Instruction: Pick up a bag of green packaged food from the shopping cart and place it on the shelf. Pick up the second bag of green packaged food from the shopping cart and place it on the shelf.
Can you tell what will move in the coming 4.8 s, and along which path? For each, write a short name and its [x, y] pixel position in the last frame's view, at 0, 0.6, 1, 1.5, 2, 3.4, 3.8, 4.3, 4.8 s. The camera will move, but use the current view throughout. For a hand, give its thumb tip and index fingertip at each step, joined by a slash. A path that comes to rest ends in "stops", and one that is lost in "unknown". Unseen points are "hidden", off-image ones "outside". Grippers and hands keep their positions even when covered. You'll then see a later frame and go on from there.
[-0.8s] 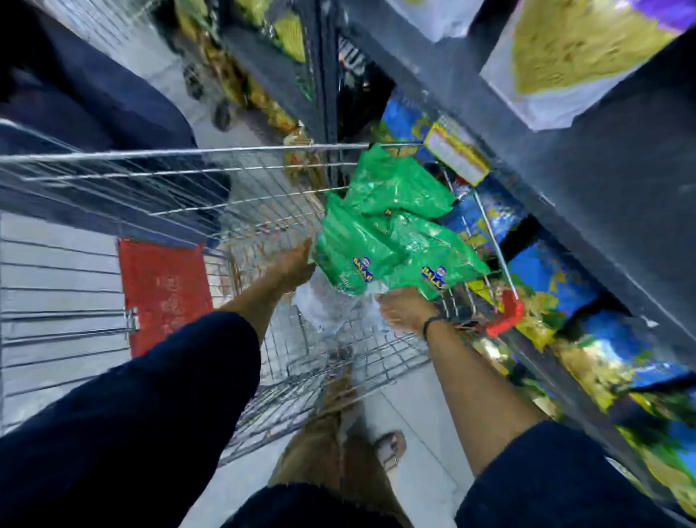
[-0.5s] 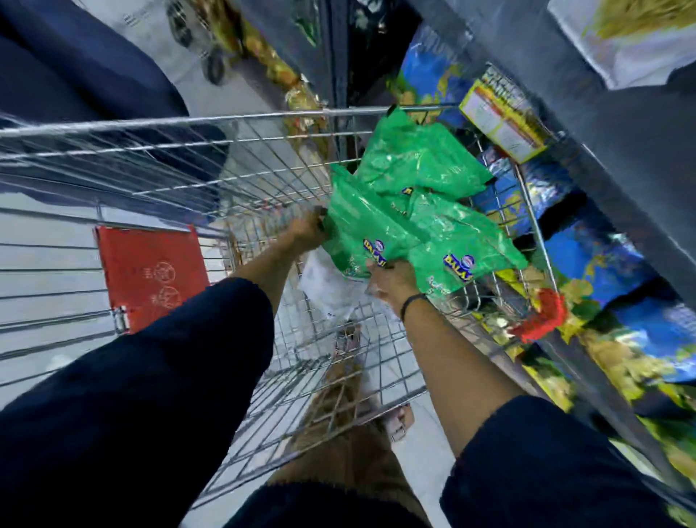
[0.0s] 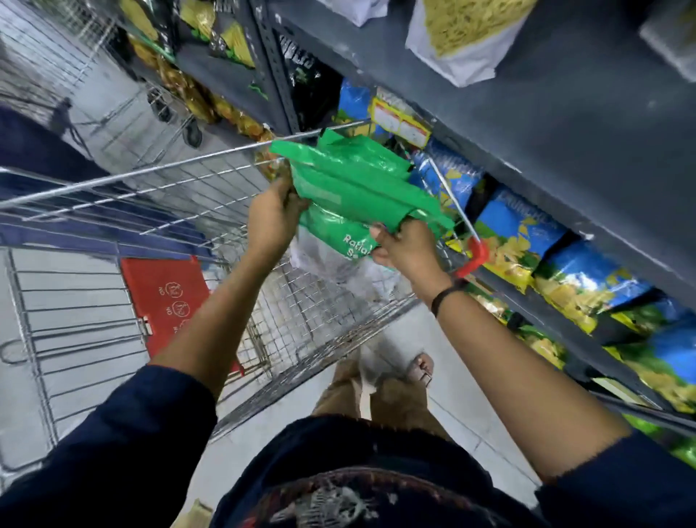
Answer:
green Balaji Ratlami Sev bag: [343, 212] outside outside outside outside stops
green Balaji Ratlami Sev bag: [404, 241] [404, 241] [404, 241] [404, 241] [404, 241] [561, 183] outside outside outside
left hand: [303, 196]/[299, 184] outside outside [682, 3]/[653, 14] [680, 25]/[659, 43] [472, 151]/[458, 154] outside outside outside
right hand: [371, 226]/[373, 238] outside outside outside outside [580, 182]/[594, 171] outside outside outside

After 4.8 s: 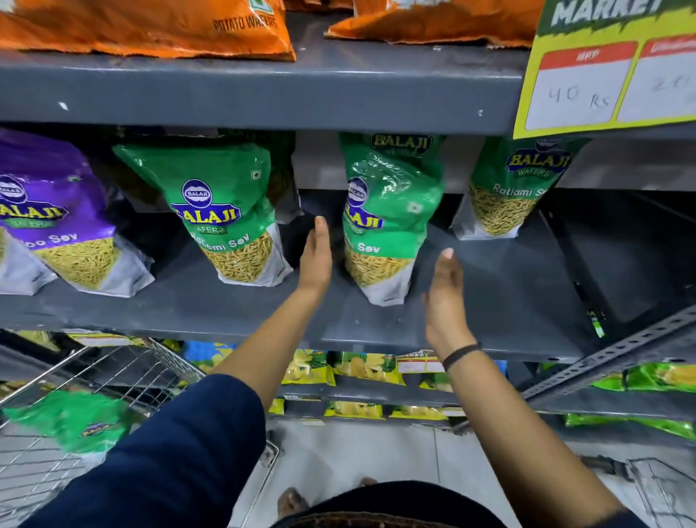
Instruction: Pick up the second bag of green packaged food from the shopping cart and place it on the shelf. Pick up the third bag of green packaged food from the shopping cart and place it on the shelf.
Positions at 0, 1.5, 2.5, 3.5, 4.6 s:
green Balaji Ratlami Sev bag: [76, 422] [103, 420] [425, 318] [545, 229] [546, 222]
left hand: [321, 217]/[334, 227] [56, 429]/[42, 425] [364, 277]/[353, 297] [459, 206]/[483, 226] [481, 277]/[457, 259]
right hand: [443, 254]/[445, 252] [100, 421]/[120, 406] [524, 240]/[507, 258] [564, 272]/[562, 262] [518, 292]/[555, 268]

